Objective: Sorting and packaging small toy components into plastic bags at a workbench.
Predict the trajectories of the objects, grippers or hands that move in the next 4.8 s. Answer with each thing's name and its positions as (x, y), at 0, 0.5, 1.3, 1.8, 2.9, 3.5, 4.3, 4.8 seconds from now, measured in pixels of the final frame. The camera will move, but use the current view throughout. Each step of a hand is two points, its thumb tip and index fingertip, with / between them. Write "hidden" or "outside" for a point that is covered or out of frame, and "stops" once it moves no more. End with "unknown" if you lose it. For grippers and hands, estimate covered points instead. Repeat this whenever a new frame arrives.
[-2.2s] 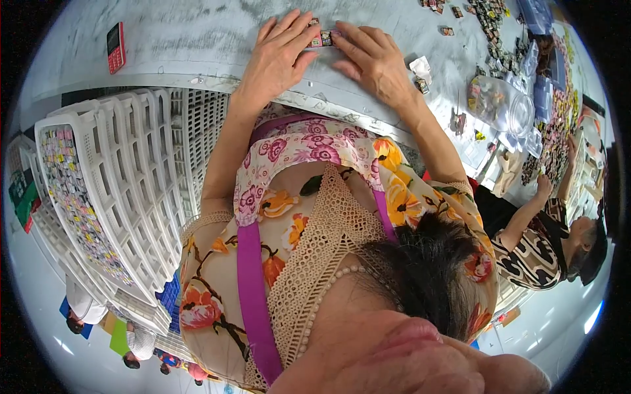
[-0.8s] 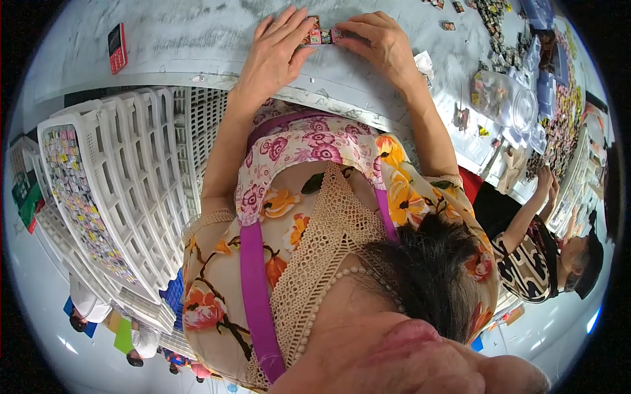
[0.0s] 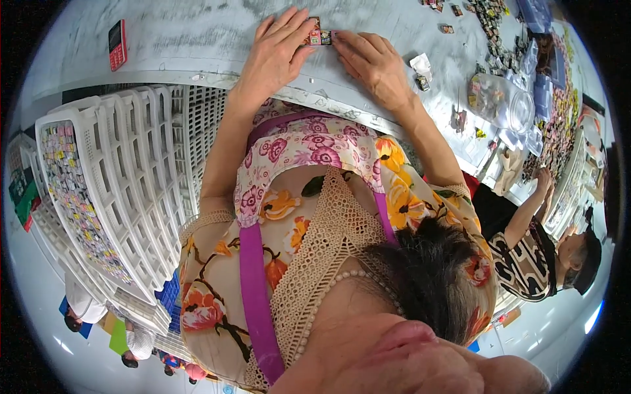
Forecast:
clear pack filled with colorful tiles: (315, 35) (317, 36) (316, 35) (317, 35) (299, 34) (107, 161) hidden hidden
left hand: (309, 46)/(312, 22) (310, 46)/(314, 20) (310, 47)/(315, 20) (310, 47)/(314, 20) (260, 39)/(267, 31) (101, 203)/(98, 186) unknown
right hand: (346, 58)/(335, 42) (345, 43)/(342, 31) (343, 42)/(342, 31) (346, 55)/(338, 42) (335, 45)/(332, 21) (259, 57)/(230, 30) (325, 31)/(320, 24) (301, 36)/(294, 30)

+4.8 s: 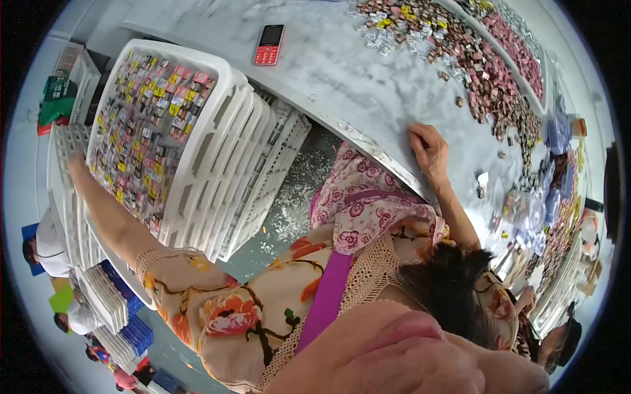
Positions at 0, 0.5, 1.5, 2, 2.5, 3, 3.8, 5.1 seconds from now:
stack of bluish clear plastic trays: outside outside (352, 35) (343, 38) stops
white and blue toy tile: hidden hidden hidden hidden hidden (459, 131) (459, 131) (434, 115)
pink toy tile: hidden hidden hidden hidden hidden hidden (457, 125) (445, 120)
left hand: (91, 116)/(83, 123) (295, 2)/outside (331, 52)/(329, 46) (429, 117)/(432, 108) (443, 92)/(446, 81) (444, 77)/(447, 73) (382, 46)/(384, 35) (404, 77)/(407, 71)
right hand: (415, 134)/(412, 127) (405, 137)/(403, 129) (469, 128)/(470, 119) (469, 99)/(469, 90) (478, 121)/(481, 118) (470, 147)/(473, 137) (449, 127)/(452, 115) (441, 123)/(443, 109)

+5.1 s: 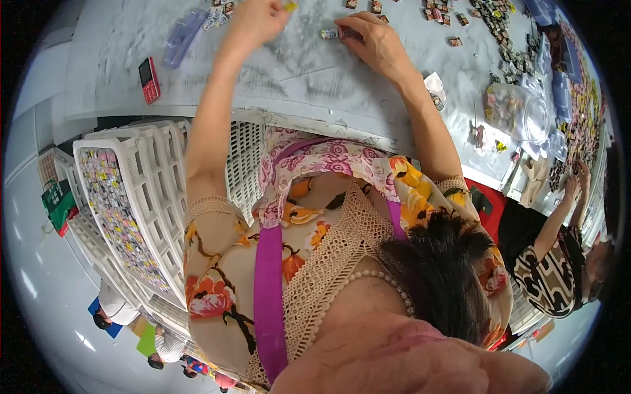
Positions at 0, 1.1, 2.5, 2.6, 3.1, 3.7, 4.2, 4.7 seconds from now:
white and blue toy tile: (328, 33) (333, 32) (309, 70) (313, 76) stops
pink toy tile: (341, 33) (343, 33) (317, 72) (323, 77) stops
yellow toy tile: (290, 7) (323, 31) (298, 70) (302, 76) stops
brown toy tile: hidden hidden hidden hidden outside (297, 32) stops
left hand: (278, 14)/(282, 5) (322, 36)/(322, 29) (304, 78)/(300, 54) (310, 82)/(307, 58) outside (296, 37)/(296, 25) (301, 38)/(301, 25) (308, 39)/(305, 22)
right hand: (347, 36)/(340, 20) (343, 40)/(347, 32) (328, 74)/(321, 61) (347, 58)/(343, 44) (356, 42)/(357, 34) (483, 11)/(484, 9) (477, 23)/(481, 22) (454, 38)/(458, 29)

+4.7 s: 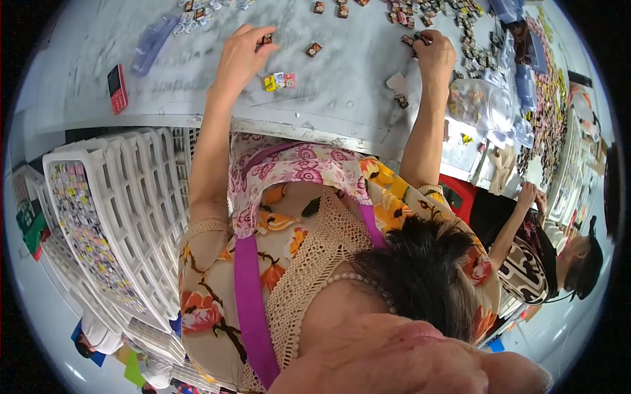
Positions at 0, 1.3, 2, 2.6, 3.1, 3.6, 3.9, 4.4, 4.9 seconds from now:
black toy tile: (422, 38) (362, 36) (303, 41) stops
yellow toy tile: hidden hidden outside (252, 37) (256, 40) stops
pink toy tile: hidden hidden hidden hidden hidden hidden hidden (229, 42) (246, 43)
left hand: (274, 45)/(272, 28) (306, 36)/(296, 37) outside (256, 42)/(255, 29) (264, 52)/(264, 33) outside outside (243, 46)/(236, 35) (253, 52)/(251, 32)
right hand: (417, 38)/(421, 30) (364, 40)/(360, 24) outside outside (292, 39)/(282, 35) (304, 49)/(288, 45) outside outside (292, 49)/(283, 42)

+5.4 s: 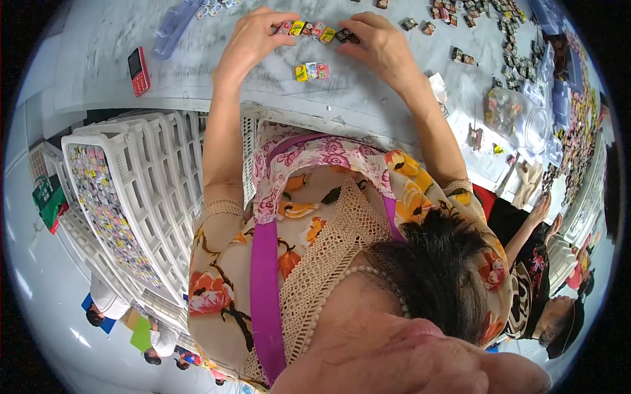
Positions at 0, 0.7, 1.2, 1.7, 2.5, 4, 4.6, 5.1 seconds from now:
left hand: (290, 42)/(295, 19) (301, 42)/(300, 20) (305, 33)/(307, 16) (302, 25)/(304, 10) (305, 34)/(303, 19) (285, 35)/(283, 14) (284, 42)/(286, 27) (300, 45)/(300, 25)
right hand: (347, 43)/(343, 26) (335, 41)/(333, 15) (333, 24)/(327, 13) (328, 25)/(324, 17) (320, 31)/(316, 23) (354, 35)/(352, 20) (344, 47)/(347, 26) (335, 46)/(339, 26)

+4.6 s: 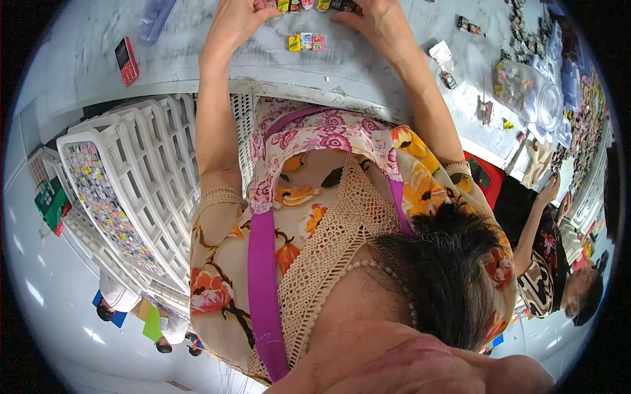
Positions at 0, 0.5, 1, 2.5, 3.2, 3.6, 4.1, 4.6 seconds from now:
brown toy tile: (295, 5) (299, 4) (301, 5) (303, 9) (306, 10) stops
brown toy tile: (348, 6) (345, 6) hidden hidden (355, 19) hidden hidden hidden
black toy tile: (336, 4) (333, 4) hidden hidden (343, 13) (325, 14) stops
yellow toy tile: (283, 5) (287, 5) (289, 7) (293, 8) stops
pink toy tile: (270, 4) (275, 5) (278, 8) hidden (284, 12) stops
left hand: (277, 14)/outside (292, 15)/outside (294, 14)/outside (299, 14)/(296, 5) stops
right hand: (341, 15)/outside (332, 15)/outside (323, 12)/outside (325, 16)/(328, 5) (345, 28)/outside (333, 27)/outside (339, 3)/outside outside

